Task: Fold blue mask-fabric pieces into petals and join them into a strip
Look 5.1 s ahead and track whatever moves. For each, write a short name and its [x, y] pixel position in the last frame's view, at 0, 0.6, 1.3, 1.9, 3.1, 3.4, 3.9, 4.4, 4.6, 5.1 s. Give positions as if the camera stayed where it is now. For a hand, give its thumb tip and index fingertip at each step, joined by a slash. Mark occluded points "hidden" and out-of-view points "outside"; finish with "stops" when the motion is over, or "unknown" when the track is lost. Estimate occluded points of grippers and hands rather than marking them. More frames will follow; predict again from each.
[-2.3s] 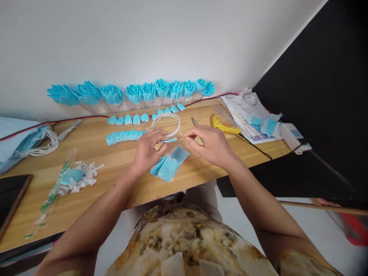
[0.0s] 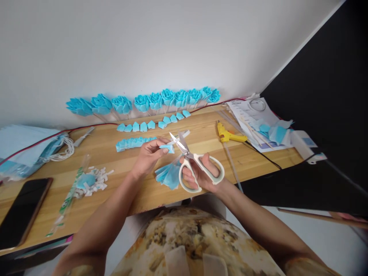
white-handled scissors: [193, 160] [190, 158] [209, 153] [207, 161] stops
white tape roll: [180, 137] [179, 138] [169, 135] [178, 135] [188, 128] stops
folded blue fabric petal: [167, 147] [166, 147] [166, 143] [180, 147] [160, 142] [160, 141] [163, 146] [165, 150] stops
left hand: [170, 150]/[165, 152] [168, 149]/[165, 150] [168, 144]/[165, 145] [179, 148]/[181, 149] [161, 142]/[158, 145] [161, 142]/[159, 145] [167, 148]/[163, 151] [170, 151]/[165, 154] [170, 151]/[165, 153] [168, 149]/[168, 151]
right hand: [204, 152]/[181, 163] [199, 154]/[180, 164] [209, 150]/[202, 152] [217, 145]/[211, 147] [201, 145]/[198, 146] [201, 145]/[199, 147] [195, 146]/[191, 147] [173, 149]/[167, 151] stops

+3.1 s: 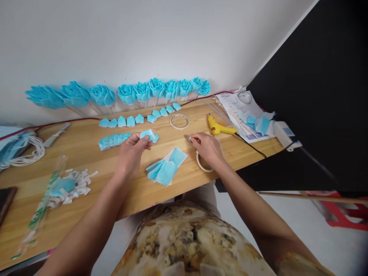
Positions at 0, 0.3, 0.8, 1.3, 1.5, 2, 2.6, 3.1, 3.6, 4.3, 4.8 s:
white tape roll: [179, 121] [179, 121] [179, 121] [179, 121] [179, 121] [179, 121] [179, 121] [179, 121] [179, 121] [175, 127] [171, 129]
folded blue fabric petal: [149, 136] [150, 136] [154, 141] [157, 145] [157, 146] [158, 144] [162, 147] [161, 140] [156, 140] [161, 147] [161, 147]
left hand: [151, 136]/[148, 140] [151, 137]/[149, 140] [158, 143]/[154, 146] [161, 146]/[157, 149] [161, 146]/[157, 149] [160, 144]/[159, 147] [163, 146]/[160, 150] [163, 145]/[159, 148] [159, 141]/[156, 145] [159, 137]/[163, 129] [167, 136]/[166, 141]
right hand: [193, 139]/[191, 140] [193, 139]/[191, 141] [188, 139]/[184, 140] [165, 144]/[159, 147] [165, 145]/[159, 147] [167, 145]/[162, 145] [166, 146]/[158, 133] [164, 144]/[160, 129] [176, 137]/[171, 125] [185, 129]/[182, 130] [202, 147]/[200, 142]

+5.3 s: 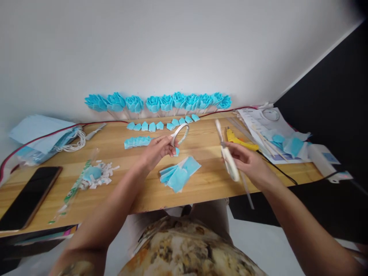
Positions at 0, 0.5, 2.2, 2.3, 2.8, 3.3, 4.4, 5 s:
white-handled scissors: [226, 153] [207, 169] [225, 154] [228, 156] [211, 158] hidden [208, 145] [208, 145]
white tape roll: [181, 136] [181, 138] [192, 133] [196, 134] stops
folded blue fabric petal: [175, 153] [175, 153] [175, 153] [175, 153] [175, 153] [175, 153] [173, 150] [169, 149]
left hand: [175, 136]/[177, 144] [175, 135]/[178, 146] [196, 138]/[198, 135] [199, 134]/[201, 129] [196, 147]/[192, 150] [185, 149]/[181, 151] [166, 145]/[169, 143] [170, 151]/[170, 154]
right hand: [220, 162]/[216, 148] [222, 174]/[194, 163] [223, 158]/[205, 147] [226, 158]/[209, 148] [206, 158]/[202, 147] [191, 143]/[188, 145] [179, 148]/[175, 138] [177, 146]/[177, 150]

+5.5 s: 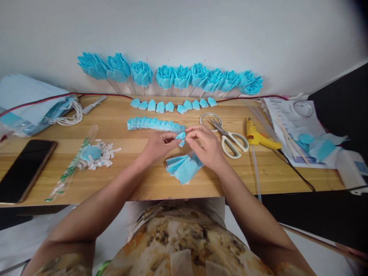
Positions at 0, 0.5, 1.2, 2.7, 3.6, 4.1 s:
left hand: [182, 140]/[180, 144] [183, 139]/[179, 144] [187, 140]/[182, 144] [186, 136]/[180, 140] [188, 145]/[184, 127] [185, 140]/[179, 122]
right hand: [188, 139]/[187, 142] [187, 138]/[184, 140] [187, 140]/[187, 119] [185, 144]/[183, 123] stops

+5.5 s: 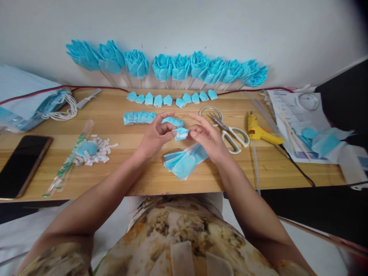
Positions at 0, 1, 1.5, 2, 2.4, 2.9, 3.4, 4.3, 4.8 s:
left hand: [180, 133]/[174, 115] [183, 136]/[178, 117] [183, 136]/[178, 117] [181, 135]/[178, 117] [184, 137]/[180, 118] [184, 137]/[179, 118] [181, 135]/[176, 115] [185, 139]/[181, 119] [187, 140]/[182, 117]
right hand: [188, 133]/[186, 116] [188, 134]/[184, 119] [186, 136]/[183, 121] [186, 136]/[183, 121] [183, 138]/[180, 122] [185, 136]/[182, 120] stops

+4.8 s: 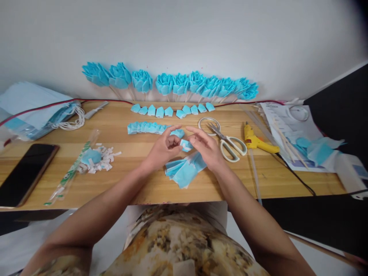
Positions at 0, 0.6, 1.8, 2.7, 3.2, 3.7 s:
folded blue fabric petal: [186, 145] [181, 140] [184, 136] stops
left hand: [187, 148]/[182, 127] [180, 145]/[175, 121] [181, 142]/[182, 143] [179, 143]/[183, 144] [179, 144]/[183, 145] [182, 143]/[183, 144]
right hand: [187, 141]/[184, 129] [193, 136]/[189, 125] [187, 141]/[186, 131] stops

